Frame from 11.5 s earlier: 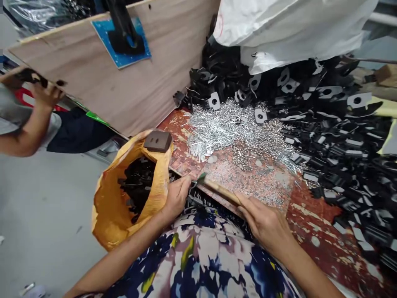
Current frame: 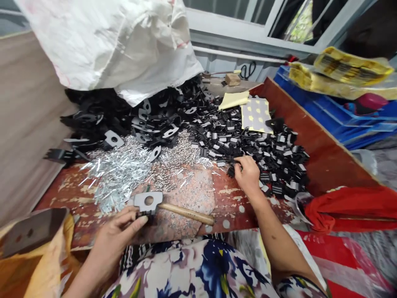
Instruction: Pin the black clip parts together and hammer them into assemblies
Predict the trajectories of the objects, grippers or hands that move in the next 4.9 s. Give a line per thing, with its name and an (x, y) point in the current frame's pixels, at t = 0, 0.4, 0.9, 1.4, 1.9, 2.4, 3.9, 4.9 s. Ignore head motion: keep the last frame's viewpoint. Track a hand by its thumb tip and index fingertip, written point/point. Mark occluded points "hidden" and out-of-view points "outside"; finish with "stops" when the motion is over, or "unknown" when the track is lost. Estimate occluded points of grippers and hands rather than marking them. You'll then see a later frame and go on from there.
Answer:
black clip plate with hole: hidden (167, 193) (166, 197) (161, 197) (157, 198) (155, 198) (165, 189) (161, 197)
small black clip lever: (234, 168) (174, 191) (170, 198) (164, 202) (160, 202) (158, 203) (164, 195) (156, 205)
right hand: (233, 164)/(228, 161) (178, 187)/(171, 186) (175, 194)/(166, 194) (169, 200)/(161, 199) (166, 201)/(156, 199) (166, 204)/(155, 198) (171, 191)/(169, 190) (193, 193)/(184, 190)

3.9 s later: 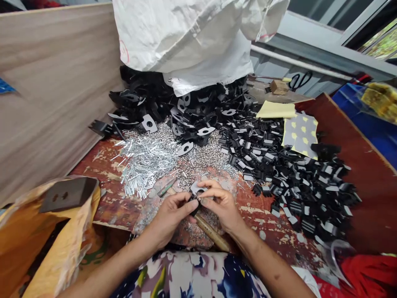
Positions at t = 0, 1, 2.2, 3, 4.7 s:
wooden-handled hammer: (202, 222) (202, 222) (202, 222) (202, 222) (161, 227)
black clip plate with hole: (197, 194) (191, 201) (172, 216) (167, 218) (125, 249)
small black clip lever: (195, 201) (185, 209) (172, 221) (162, 232) (122, 247)
thin metal pin: hidden hidden (174, 213) (163, 224) (127, 236)
left hand: (198, 203)/(192, 213) (190, 211)/(183, 220) (173, 202)/(176, 207) (167, 214)/(166, 221) (119, 232)/(126, 243)
right hand: (204, 198)/(201, 197) (222, 206)/(214, 200) (181, 209)/(177, 215) (171, 226)/(163, 233) (182, 229)/(171, 215)

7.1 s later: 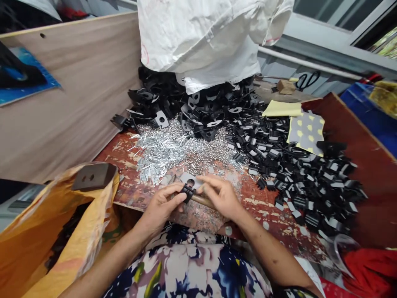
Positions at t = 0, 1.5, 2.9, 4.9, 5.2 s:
wooden-handled hammer: (202, 200) (202, 200) (202, 200) (193, 201) (196, 204)
black clip plate with hole: (189, 185) (190, 193) (181, 188) hidden hidden
small black clip lever: (189, 191) (182, 202) (177, 197) hidden hidden
thin metal pin: hidden (223, 169) (176, 193) hidden hidden
left hand: (189, 194)/(190, 198) (184, 194)/(181, 202) (180, 191)/(176, 200) unknown
right hand: (205, 183)/(196, 177) (227, 171)/(223, 171) (174, 207)/(174, 210) (198, 189)/(195, 191) (214, 130)/(208, 123)

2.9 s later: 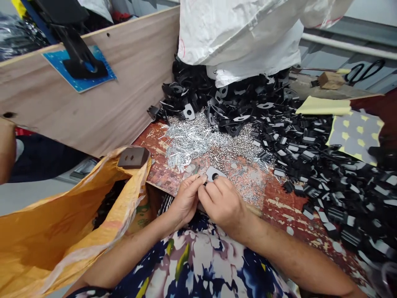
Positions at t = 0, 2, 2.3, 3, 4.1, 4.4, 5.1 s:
wooden-handled hammer: (249, 209) (212, 192) (214, 196) stops
black clip plate with hole: (241, 118) (241, 118) (239, 119) (209, 181) (206, 189) (207, 192) (230, 182)
small black clip lever: hidden hidden hidden hidden (244, 184) (243, 184) (231, 189)
right hand: (203, 192)/(201, 195) (222, 181)/(218, 183) (243, 124)/(236, 117) (268, 166)/(259, 159) (255, 187)/(242, 182) (249, 188)/(243, 180) (236, 186)/(227, 179)

